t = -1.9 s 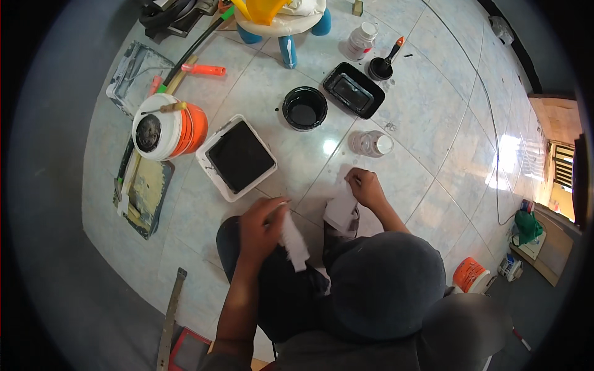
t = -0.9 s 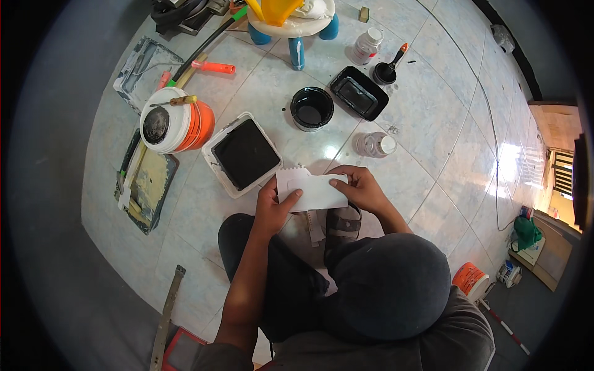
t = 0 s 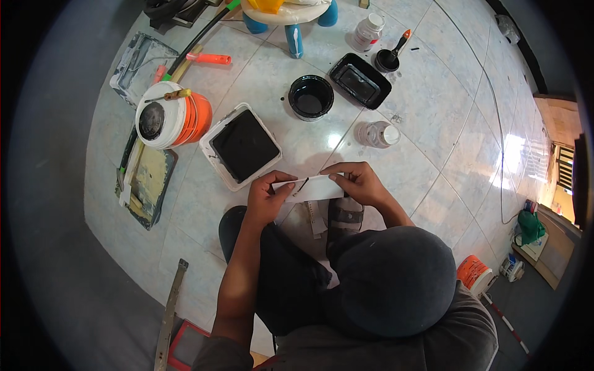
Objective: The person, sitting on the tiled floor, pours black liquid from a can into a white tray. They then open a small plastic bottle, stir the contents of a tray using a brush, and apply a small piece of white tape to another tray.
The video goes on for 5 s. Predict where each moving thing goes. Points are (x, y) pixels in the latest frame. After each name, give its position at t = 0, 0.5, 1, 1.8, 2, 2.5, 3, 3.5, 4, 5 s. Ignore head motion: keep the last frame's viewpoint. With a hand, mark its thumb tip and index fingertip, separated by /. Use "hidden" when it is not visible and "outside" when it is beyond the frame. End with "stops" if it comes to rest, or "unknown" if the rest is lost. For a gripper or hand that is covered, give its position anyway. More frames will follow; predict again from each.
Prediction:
white paper piece (folded into a stirrer): (309, 189) (306, 186) (318, 192) (320, 188) (320, 193) (315, 188) (319, 187) (316, 186) (315, 193) (326, 185)
left hand: (292, 185)/(294, 179) (299, 182)/(303, 174) (296, 189)/(304, 183) (297, 183)/(307, 179) (301, 186)/(308, 180) (306, 181)/(311, 179) (309, 182)/(313, 175) (304, 180)/(306, 180) (316, 189)/(319, 192) (321, 184)/(322, 188)
right hand: (332, 176)/(325, 173) (317, 187)/(309, 179) (370, 115)/(370, 110) (312, 172)/(316, 160) (319, 183)/(321, 183) (329, 182)/(323, 178) (331, 183)/(326, 179) (327, 183)/(325, 182) (325, 191)/(323, 185) (332, 187)/(325, 180)

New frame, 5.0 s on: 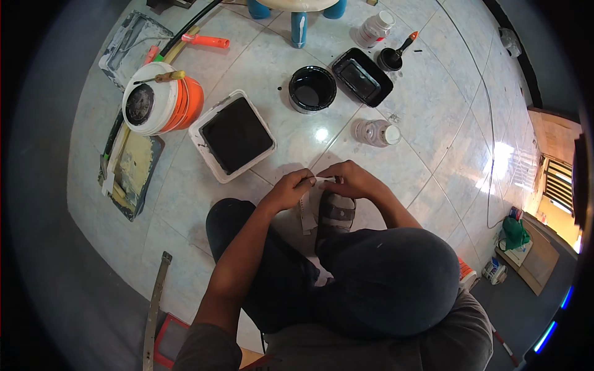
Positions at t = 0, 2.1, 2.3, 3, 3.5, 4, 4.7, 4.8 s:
white paper piece (folded into a stirrer): (318, 181) (286, 172) (293, 148) (277, 123) (252, 148) (249, 141) (243, 148) (248, 129)
square white tray of black paint: (233, 136) (233, 136) (233, 136) (233, 136) (241, 132) (244, 130) stops
left hand: (313, 180)/(313, 184) (281, 190)/(275, 192) (288, 161)/(300, 172) (191, 161)/(190, 158) (211, 151)/(210, 149) (211, 147)/(209, 144) stops
right hand: (325, 183)/(317, 175) (286, 179)/(284, 183) (292, 182)/(289, 165) (299, 145)/(292, 125) (283, 157)/(266, 144) (277, 154)/(267, 142) (270, 159)/(264, 149) (270, 149)/(264, 139)

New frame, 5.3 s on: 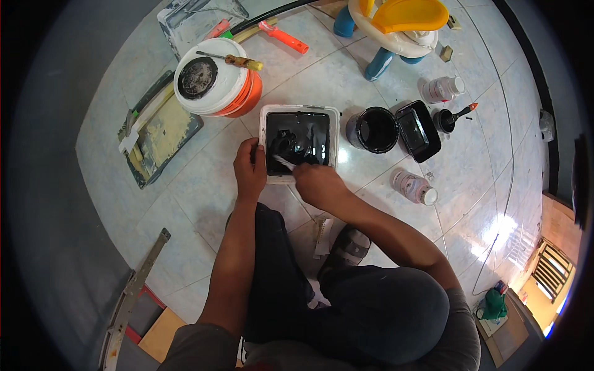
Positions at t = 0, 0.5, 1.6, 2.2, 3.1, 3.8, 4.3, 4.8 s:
white paper piece (folded into a stirrer): (286, 163) (302, 128) (324, 143) (313, 144) (308, 163) (294, 156) (298, 145) (299, 171)
right hand: (306, 173)/(306, 169) (309, 155)/(310, 152) (322, 164)/(323, 162) (317, 167)/(316, 163) (321, 172)/(316, 168) (313, 168)/(311, 164) (316, 164)/(311, 159) (312, 179)/(309, 178)

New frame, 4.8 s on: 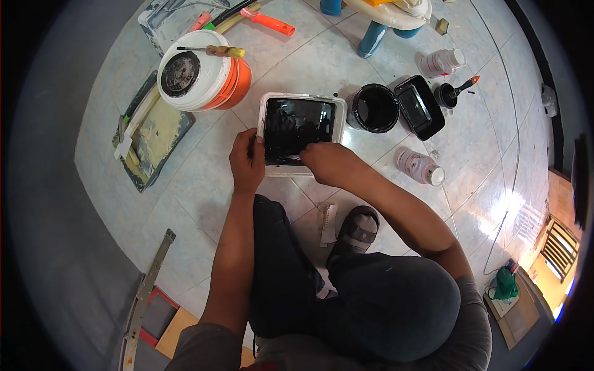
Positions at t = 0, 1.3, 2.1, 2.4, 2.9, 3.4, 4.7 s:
white paper piece (folded into a stirrer): (295, 159) (315, 153) (321, 147) (310, 159) (324, 160) (320, 148) (306, 149)
right hand: (309, 166)/(306, 166) (329, 161)/(324, 159) (333, 156)/(333, 152) (324, 165)/(324, 161) (332, 159)/(327, 152) (332, 152)/(326, 147) (320, 152)/(319, 149)

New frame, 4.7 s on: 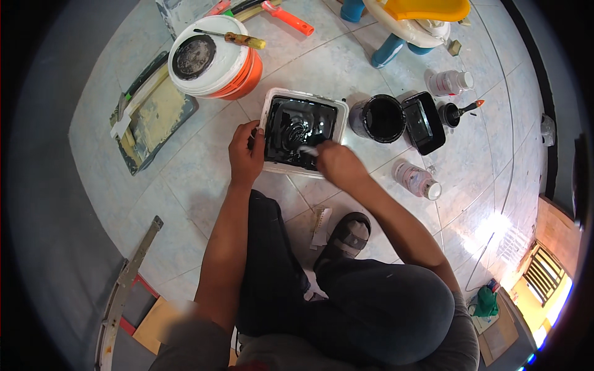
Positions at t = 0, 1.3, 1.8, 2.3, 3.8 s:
white paper piece (folded into a stirrer): (309, 150) (290, 139) (305, 130) (292, 133) (314, 139)
right hand: (323, 154)/(322, 151) (307, 152)/(305, 150) (313, 150)/(311, 139) (305, 148)/(305, 139) (310, 154)/(310, 157)

